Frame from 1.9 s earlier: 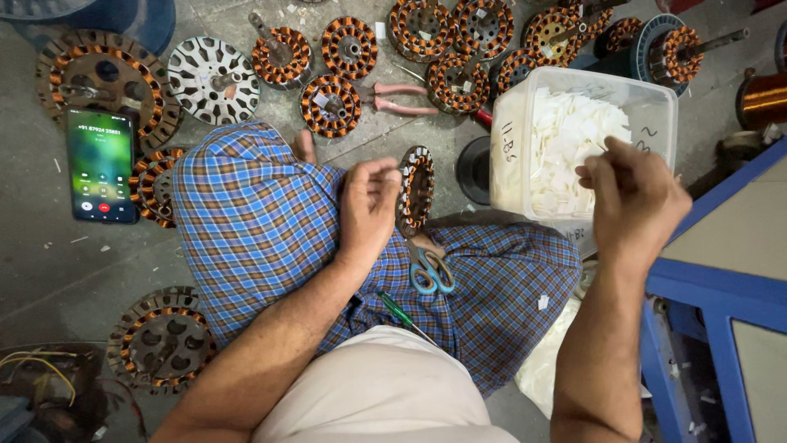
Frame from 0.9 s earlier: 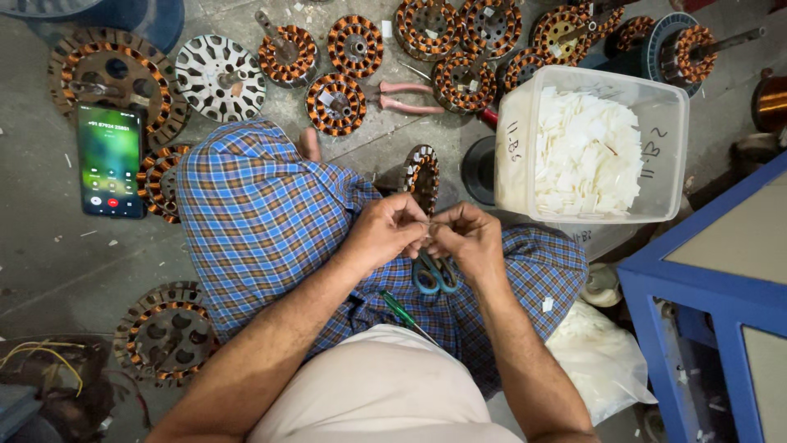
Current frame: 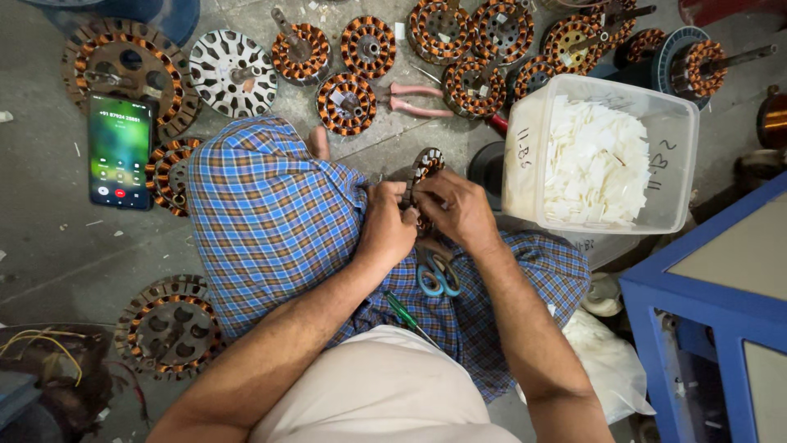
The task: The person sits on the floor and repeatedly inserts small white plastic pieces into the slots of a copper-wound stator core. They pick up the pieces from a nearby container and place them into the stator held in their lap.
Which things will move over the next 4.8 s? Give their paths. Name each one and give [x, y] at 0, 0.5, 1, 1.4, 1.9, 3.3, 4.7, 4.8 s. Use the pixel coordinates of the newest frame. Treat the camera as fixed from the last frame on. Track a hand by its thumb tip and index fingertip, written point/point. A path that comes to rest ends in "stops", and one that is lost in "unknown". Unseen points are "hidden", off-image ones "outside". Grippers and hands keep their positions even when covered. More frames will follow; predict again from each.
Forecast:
small white plastic piece: hidden hidden hidden hidden hidden [434, 224] [410, 184] [410, 188]
left hand: [412, 212]/[401, 188] [409, 210]/[399, 190] [413, 217]/[400, 184] [409, 211]/[402, 158] [406, 197]/[395, 159] [431, 225]/[431, 220] [407, 202]/[396, 183] [407, 203]/[397, 185]
right hand: [420, 198]/[422, 187] [419, 197]/[422, 187] [442, 214]/[443, 203] [565, 182]/[579, 154] [580, 176]/[591, 165] [443, 222]/[441, 221] [414, 189]/[416, 174] [418, 191]/[420, 175]

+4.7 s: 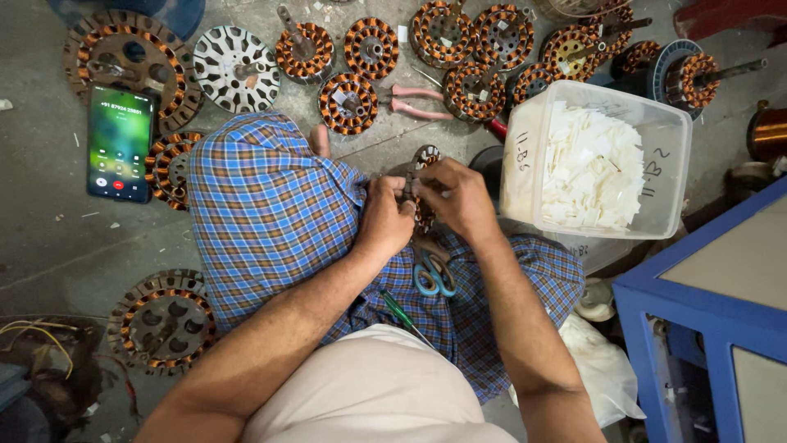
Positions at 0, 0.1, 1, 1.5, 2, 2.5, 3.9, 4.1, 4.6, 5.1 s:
small white plastic piece: hidden hidden hidden hidden hidden hidden [429, 223] [424, 217] [411, 188] [411, 187]
left hand: [410, 203]/[400, 183] [410, 204]/[401, 185] [409, 203]/[398, 182] [406, 203]/[401, 179] [408, 217]/[403, 164] [403, 203]/[401, 166] [426, 218]/[425, 215] [421, 210]/[417, 211] [411, 204]/[399, 180] [408, 201]/[399, 186]
right hand: [418, 190]/[421, 174] [422, 191]/[425, 176] [417, 192]/[420, 183] [419, 203]/[417, 190] [565, 179]/[584, 155] [584, 182]/[590, 170] [434, 220]/[435, 218] [429, 227]/[429, 204] [420, 194]/[422, 181] [418, 192]/[420, 181]

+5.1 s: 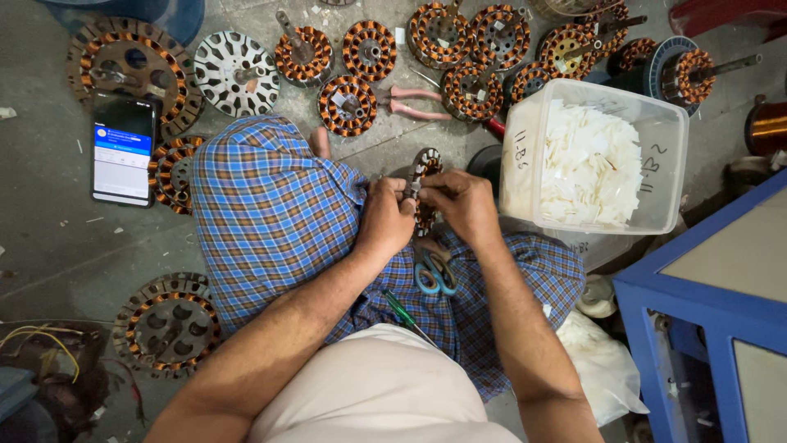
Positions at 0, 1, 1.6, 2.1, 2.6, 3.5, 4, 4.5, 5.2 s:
small white plastic piece: hidden hidden hidden [487, 223] [443, 213] [440, 216] [429, 223] [416, 196] hidden
left hand: [411, 202]/[402, 187] [412, 211]/[407, 172] [413, 185]/[405, 154] [438, 201]/[445, 219] [433, 212]/[439, 206] [439, 222]/[437, 216] [424, 220]/[420, 218] [408, 206]/[401, 194] [405, 202]/[397, 189]
right hand: [421, 193]/[423, 182] [566, 189]/[584, 168] [603, 180]/[614, 172] [511, 224]/[508, 222] [451, 219]/[451, 208] [447, 218]/[450, 215] [436, 233]/[437, 218] [422, 198]/[424, 188] [418, 196]/[420, 189]

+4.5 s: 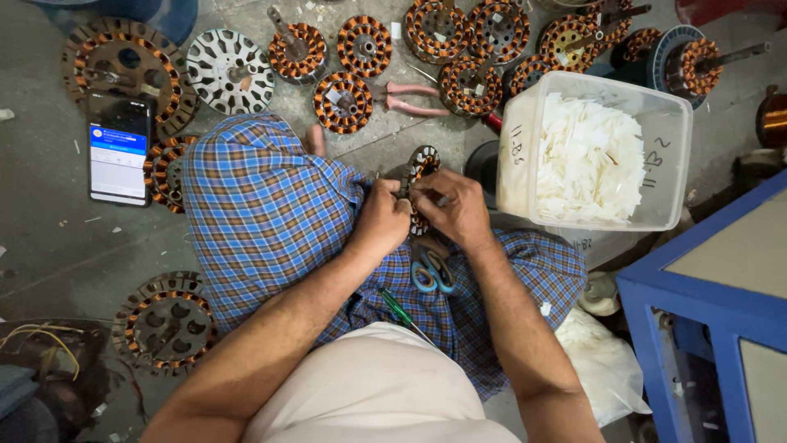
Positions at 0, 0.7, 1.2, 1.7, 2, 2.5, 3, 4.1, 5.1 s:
small white plastic piece: hidden hidden [392, 196] [412, 200] [412, 198] [427, 206] [427, 218] [411, 201] hidden
left hand: [403, 203]/[396, 190] [400, 199]/[392, 186] [381, 167]/[403, 162] [396, 177]/[410, 154] [398, 181]/[412, 159] [421, 201]/[431, 176] [424, 220]/[428, 215] [413, 219]/[399, 178] [407, 203]/[399, 183]
right hand: [416, 195]/[418, 184] [412, 193]/[414, 185] [409, 224]/[409, 205] [416, 213]/[420, 197] [423, 215]/[424, 201] [429, 215]/[433, 205] [435, 223]/[438, 217] [419, 208]/[420, 196] [415, 192]/[416, 182]

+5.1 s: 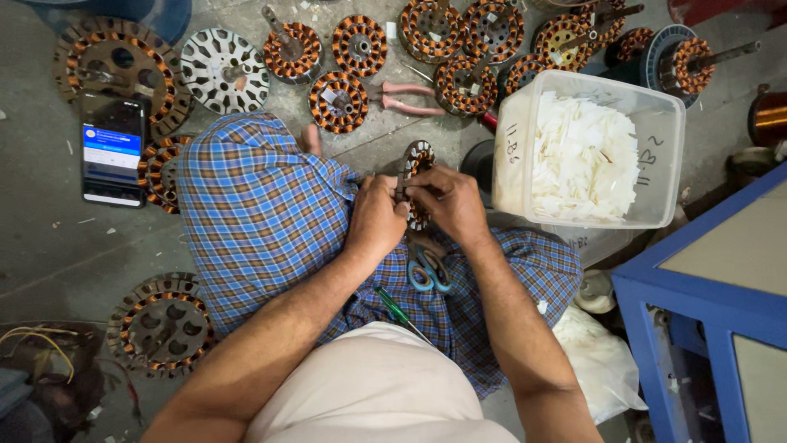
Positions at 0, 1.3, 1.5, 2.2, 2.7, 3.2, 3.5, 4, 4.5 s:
copper-wound stator with white slot inserts: [417, 185] [419, 192] [419, 189] [429, 195] [427, 194] [431, 187] stops
small white plastic piece: hidden hidden hidden hidden hidden [455, 215] [429, 208] [424, 210] [419, 208]
left hand: [404, 203]/[397, 183] [404, 204]/[392, 169] [417, 214]/[390, 164] [413, 214]/[402, 156] [412, 205]/[400, 158] [411, 187]/[416, 184] [422, 210]/[423, 203] [419, 213]/[420, 209] [413, 202]/[409, 202]
right hand: [412, 192]/[413, 182] [552, 175]/[564, 151] [555, 167]/[563, 156] [568, 177]/[573, 163] [573, 169]/[580, 159] [479, 229]/[477, 221] [435, 213]/[442, 187] [429, 212]/[431, 212] [424, 221]/[424, 207]

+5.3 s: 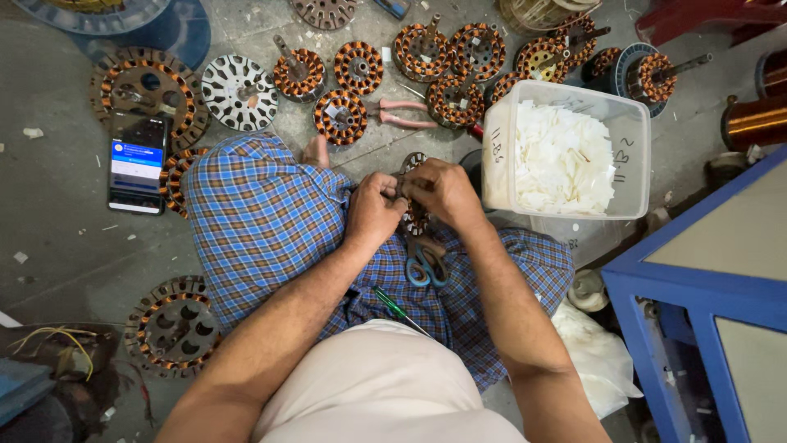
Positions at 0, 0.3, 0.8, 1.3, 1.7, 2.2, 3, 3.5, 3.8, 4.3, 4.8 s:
copper-wound stator with white slot inserts: [414, 194] [413, 193] [415, 194] [412, 193] [412, 192] [439, 233] [565, 341] [657, 440] hidden hidden hidden
left hand: [405, 201]/[394, 188] [404, 201]/[398, 189] [405, 201]/[394, 186] [403, 197]/[391, 183] [405, 195]/[390, 181] [366, 228]/[366, 233] [502, 272]/[522, 275] [516, 313]/[521, 302] [410, 219]/[412, 215] [175, 114]/[171, 112] [189, 146]/[113, 112]
right hand: [410, 192]/[408, 175] [412, 188]/[413, 180] [410, 191]/[410, 182] [418, 191]/[418, 178] [420, 192]/[425, 184] [447, 224]/[440, 217] [547, 367]/[565, 341] outside outside [596, 304]/[602, 303] [467, 166]/[478, 161]

